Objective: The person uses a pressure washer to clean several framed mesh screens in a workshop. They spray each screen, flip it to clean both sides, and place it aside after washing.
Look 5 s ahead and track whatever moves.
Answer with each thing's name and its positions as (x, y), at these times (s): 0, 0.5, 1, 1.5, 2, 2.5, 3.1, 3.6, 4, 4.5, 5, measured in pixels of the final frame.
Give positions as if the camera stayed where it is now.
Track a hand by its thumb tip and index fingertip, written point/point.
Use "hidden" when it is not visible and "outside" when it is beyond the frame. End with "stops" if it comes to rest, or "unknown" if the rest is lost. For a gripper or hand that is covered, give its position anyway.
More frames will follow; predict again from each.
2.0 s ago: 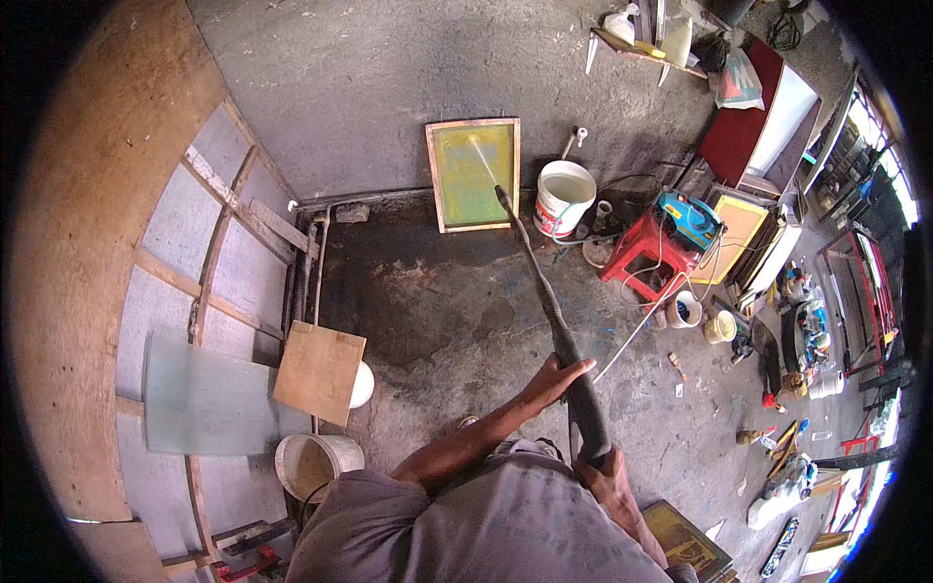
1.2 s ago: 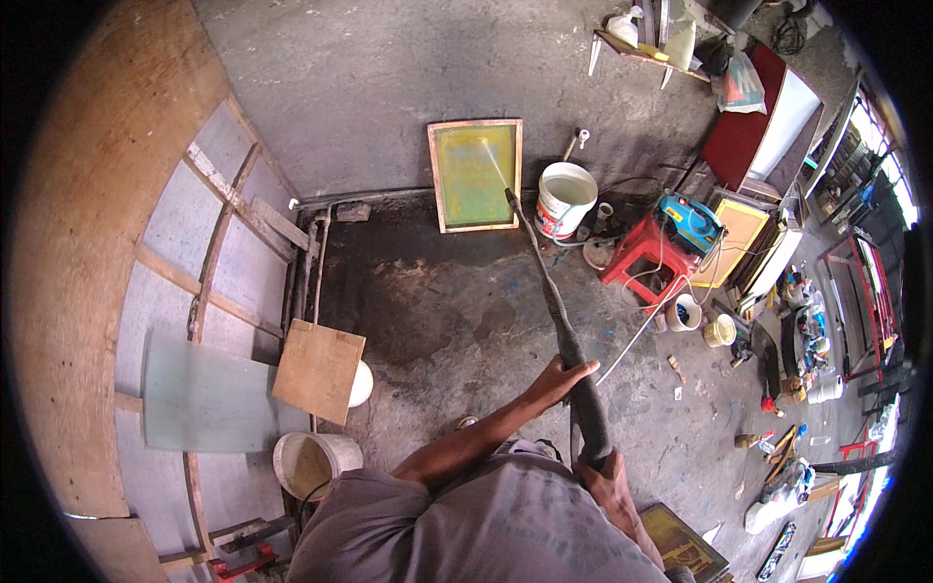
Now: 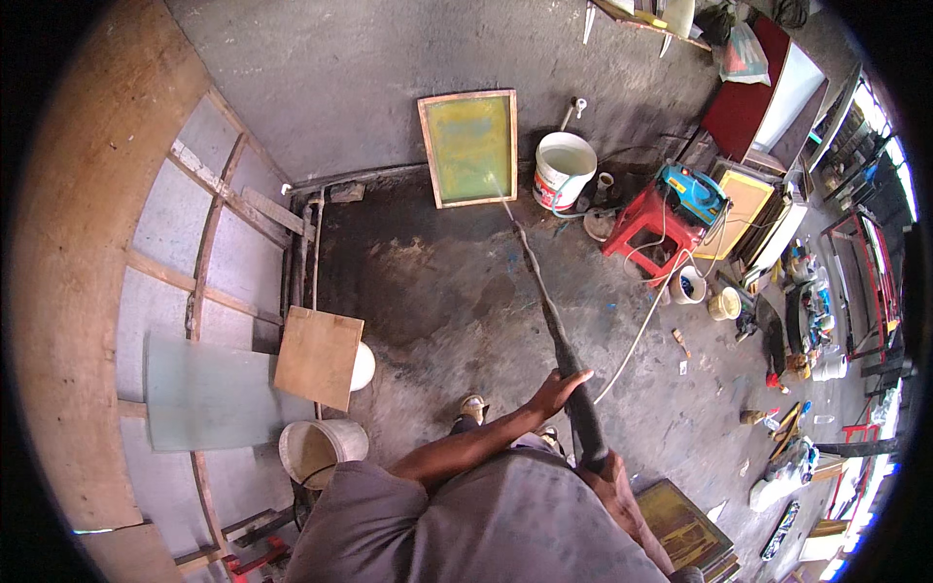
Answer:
black pressure washer spray gun: (557, 332) (544, 342) (546, 341) (547, 344) (549, 345) (550, 346) (531, 328) (547, 332) (566, 321) (560, 327) (540, 329)
left hand: (588, 375)/(580, 385) (578, 366)/(572, 381) (575, 366)/(569, 380) (579, 370)/(573, 384) (578, 370)/(574, 384) (576, 370)/(571, 387) (564, 365)/(555, 367) (581, 362)/(568, 368) (606, 361)/(587, 360) (594, 362)/(585, 375) (569, 362)/(560, 369)
right hand: (579, 470)/(587, 461) (573, 466)/(583, 452) (568, 466)/(575, 449) (572, 470)/(581, 456) (567, 469)/(578, 453) (562, 470)/(573, 454) (562, 470)/(576, 445) (583, 466)/(591, 436) (593, 463)/(601, 448) (570, 460)/(579, 458) (545, 471)/(558, 460)

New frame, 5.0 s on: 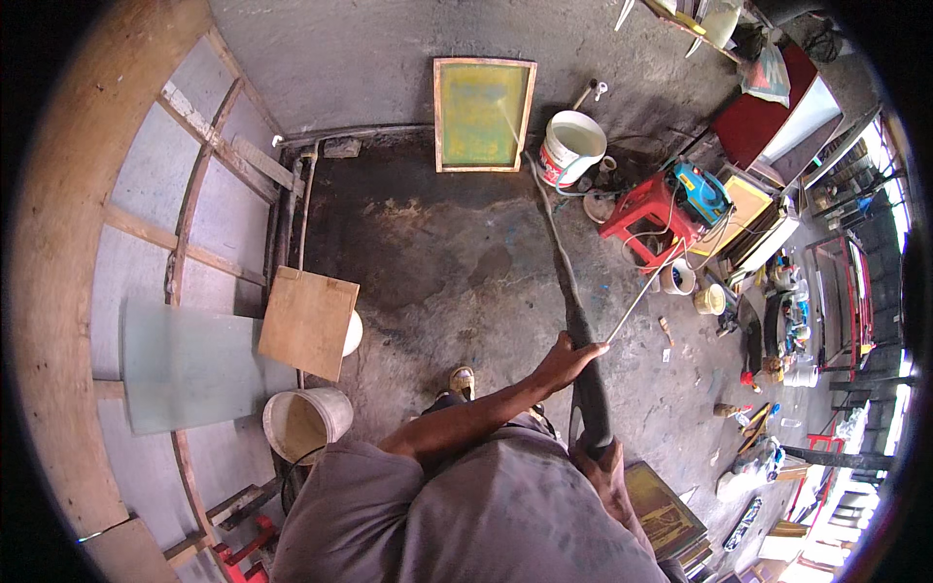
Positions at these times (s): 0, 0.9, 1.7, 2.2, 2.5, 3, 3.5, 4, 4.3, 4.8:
black pressure washer spray gun: (576, 312) (572, 307) (550, 309) (571, 313) (582, 263) (658, 173) (665, 123) (657, 110) (654, 101) (651, 132)
left hand: (603, 347)/(590, 353) (598, 350)/(585, 349) (584, 353)/(569, 353) (593, 351)/(587, 359) (606, 301)/(588, 316) (668, 194)/(661, 198) (607, 112)/(598, 105) (601, 101)/(600, 100) (609, 98)/(600, 95) (520, 183)/(513, 183)
right hand: (574, 454)/(584, 443) (568, 455)/(581, 442) (561, 462)/(581, 436) (582, 445)/(591, 428) (621, 386)/(620, 373) (692, 240)/(686, 236) (694, 174)/(690, 174) (713, 150)/(707, 160) (708, 139)/(700, 145) (694, 176)/(689, 167)

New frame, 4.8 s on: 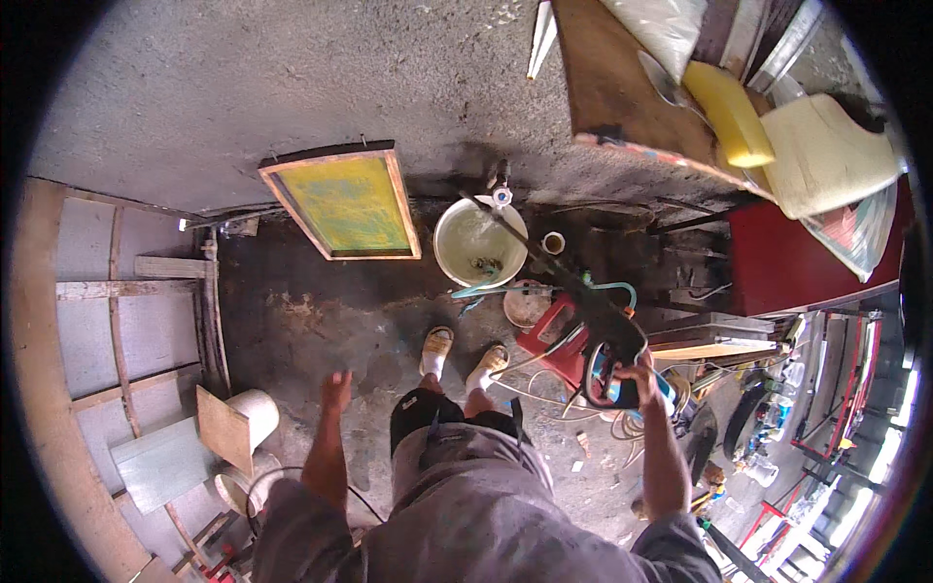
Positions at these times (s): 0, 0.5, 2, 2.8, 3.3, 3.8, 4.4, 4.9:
black pressure washer spray gun: (574, 286) (594, 286) (596, 299) stops
wood-framed green-yellow mesh screen: (347, 206) (347, 206) (345, 205) (349, 225) (371, 285) (443, 406) (480, 547) outside
left hand: (349, 379)/(346, 373) (386, 430)/(386, 433) (347, 167)/(338, 148) (329, 190)/(333, 202) (325, 271)/(330, 271) (445, 399)/(446, 394) (490, 562)/(489, 554) outside
right hand: (620, 379)/(619, 362) (635, 351)/(636, 345) (594, 518)/(604, 525) (511, 546)/(513, 547) (433, 546)/(434, 545) (371, 564)/(367, 560) (344, 571)/(340, 567) outside

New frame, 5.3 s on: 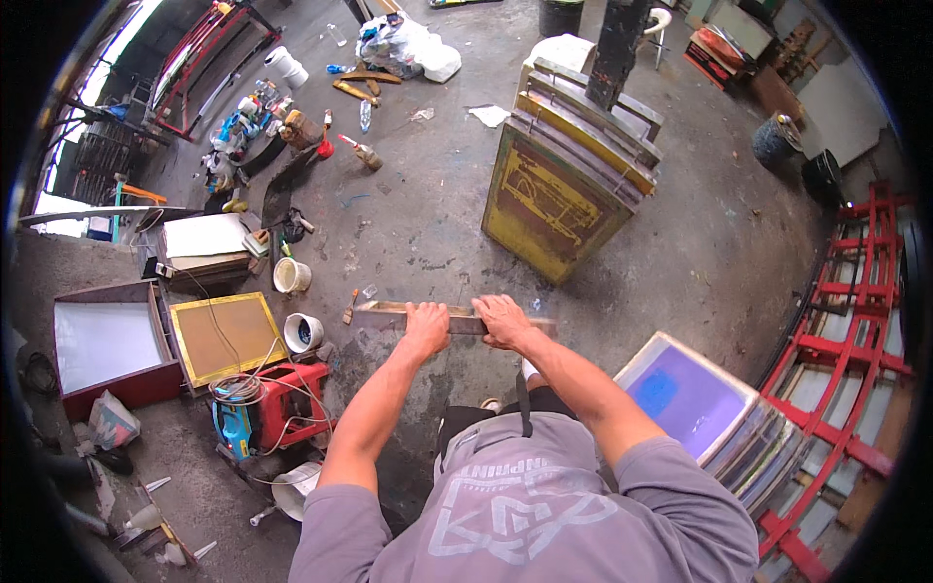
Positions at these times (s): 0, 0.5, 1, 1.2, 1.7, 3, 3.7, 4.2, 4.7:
wood-framed green-yellow mesh screen: (455, 321) (517, 260) (548, 237) (564, 239) hidden (581, 217) stops
yellow-edged orange mesh screen: (229, 337) (229, 337) (229, 337) (229, 337) (229, 337) (222, 336) (187, 323) hidden hidden
left hand: (439, 332)/(440, 311) (399, 392)/(389, 386) (427, 503)/(429, 505) (360, 438)/(365, 441) (318, 365)/(325, 369) (336, 238)/(339, 232) (306, 288)/(316, 287) (347, 313)/(354, 310) (433, 374)/(435, 374)
right hand: (483, 327)/(477, 301) (523, 257)/(532, 244) (560, 217)/(568, 200) (572, 213)/(584, 198) (389, 221)/(387, 222) (195, 343)/(189, 350) (153, 320)/(154, 321) unknown

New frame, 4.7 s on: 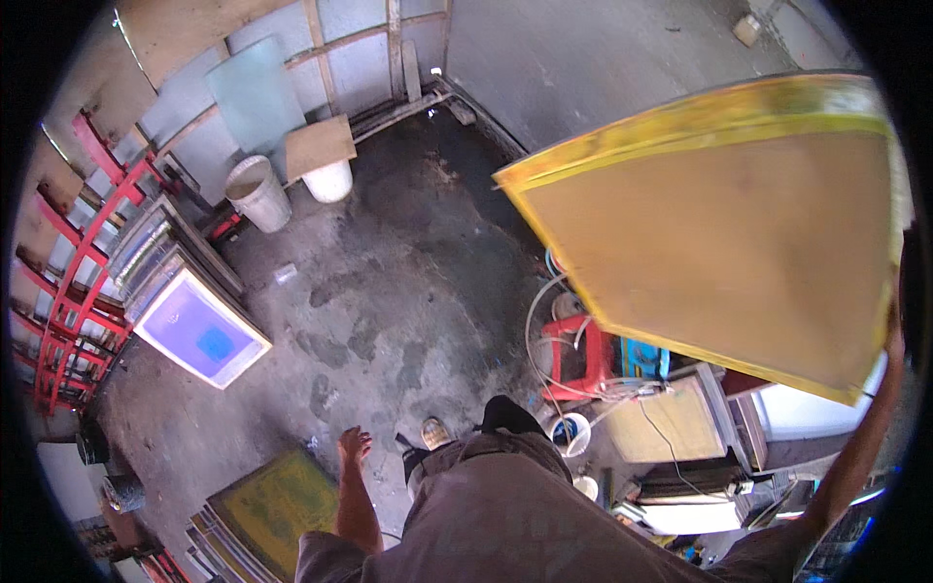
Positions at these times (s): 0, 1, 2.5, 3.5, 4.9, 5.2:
black pressure washer spray gun: (643, 267) (643, 267) (643, 267) hidden (634, 298) (630, 292)
yellow-edged orange mesh screen: hidden (500, 159) (538, 150) (526, 152) (546, 147) (546, 147)
left hand: (355, 431)/(357, 428) (303, 303)/(304, 308) (361, 229)/(355, 231) (377, 254)/(373, 264) (392, 116)/(387, 122) (397, 109)/(390, 114)

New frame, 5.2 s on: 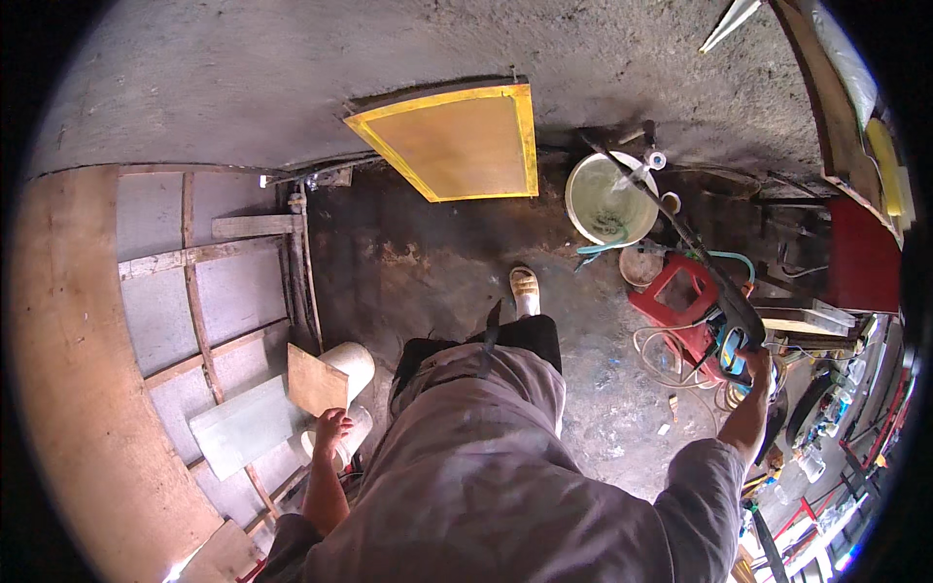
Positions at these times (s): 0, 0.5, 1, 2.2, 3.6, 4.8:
black pressure washer spray gun: (711, 271) (694, 342) (487, 470) (475, 582) outside outside
left hand: (343, 409)/(344, 409) (363, 379)/(366, 375) (481, 451)/(497, 446) (506, 549)/(509, 542) (465, 562)/(469, 555) (453, 555)/(458, 549)
right hand: (738, 352)/(749, 347) (693, 409)/(704, 410) (521, 515)/(538, 517) (487, 577)/(502, 571) outside/(457, 577) outside/(449, 576)

